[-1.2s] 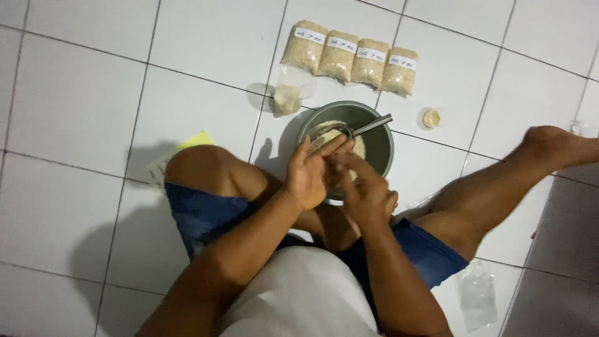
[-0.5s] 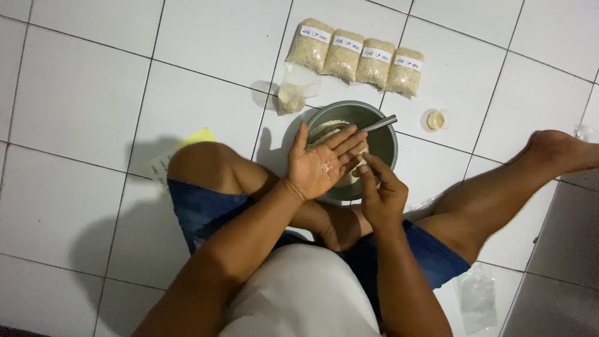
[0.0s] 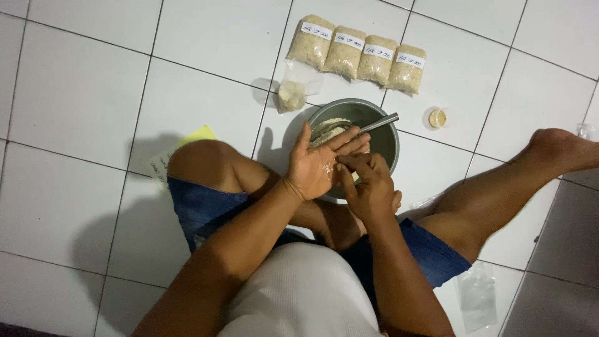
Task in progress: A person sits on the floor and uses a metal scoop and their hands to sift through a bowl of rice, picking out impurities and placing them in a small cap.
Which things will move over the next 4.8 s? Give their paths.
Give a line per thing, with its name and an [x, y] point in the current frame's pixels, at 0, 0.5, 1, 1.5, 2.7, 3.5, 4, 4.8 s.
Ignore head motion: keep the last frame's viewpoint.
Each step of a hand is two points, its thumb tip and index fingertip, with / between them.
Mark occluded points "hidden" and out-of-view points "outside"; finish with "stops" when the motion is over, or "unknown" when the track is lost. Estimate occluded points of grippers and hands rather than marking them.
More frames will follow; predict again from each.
left hand: [302, 124]/[359, 127] [307, 126]/[358, 127] [369, 145]/[383, 115] [311, 146]/[313, 129] [303, 136]/[307, 127] [304, 122]/[350, 127] [299, 122]/[350, 128] [304, 123]/[354, 133]
right hand: [340, 165]/[340, 157] [338, 163]/[339, 160] [396, 151]/[397, 155] [464, 114]/[467, 112] [343, 168]/[343, 164] [363, 161]/[362, 144] [355, 166]/[357, 163] [360, 168]/[351, 154]

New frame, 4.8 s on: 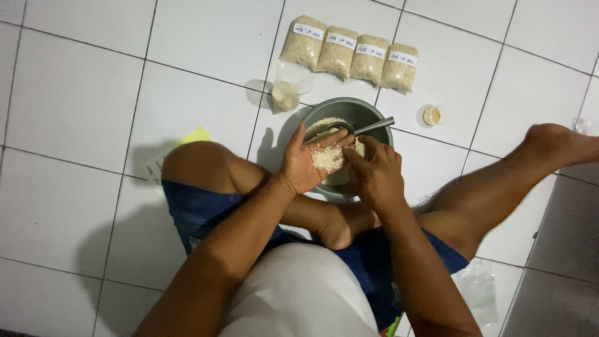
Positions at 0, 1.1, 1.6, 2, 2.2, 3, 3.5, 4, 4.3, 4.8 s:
left hand: [298, 121]/[348, 130] [303, 120]/[354, 143] [353, 151]/[367, 124] [358, 166]/[342, 113] [343, 161]/[336, 121] [310, 134]/[321, 117] [307, 121]/[335, 115] [303, 122]/[350, 126] [294, 121]/[351, 128] [299, 123]/[354, 132]
right hand: [355, 166]/[345, 152] [346, 166]/[349, 163] [375, 163]/[373, 160] [432, 128]/[433, 131] [452, 116]/[451, 118] [331, 172]/[338, 176] [351, 164]/[345, 155] [355, 171]/[346, 148] [356, 174]/[353, 159] [349, 170]/[348, 157]

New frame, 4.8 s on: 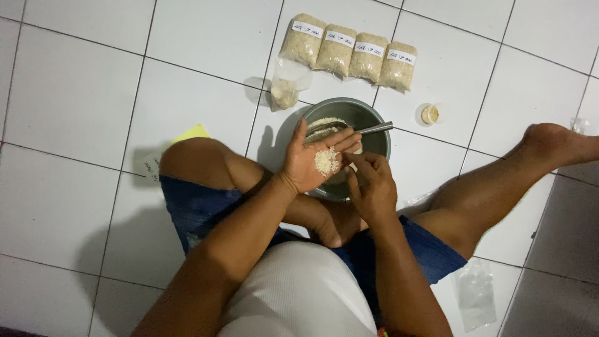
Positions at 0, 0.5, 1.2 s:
left hand: [298, 119]/[353, 129] [317, 125]/[352, 124] [365, 164]/[364, 130]
right hand: [348, 167]/[346, 154] [337, 154]/[335, 147] [356, 162]/[358, 159]

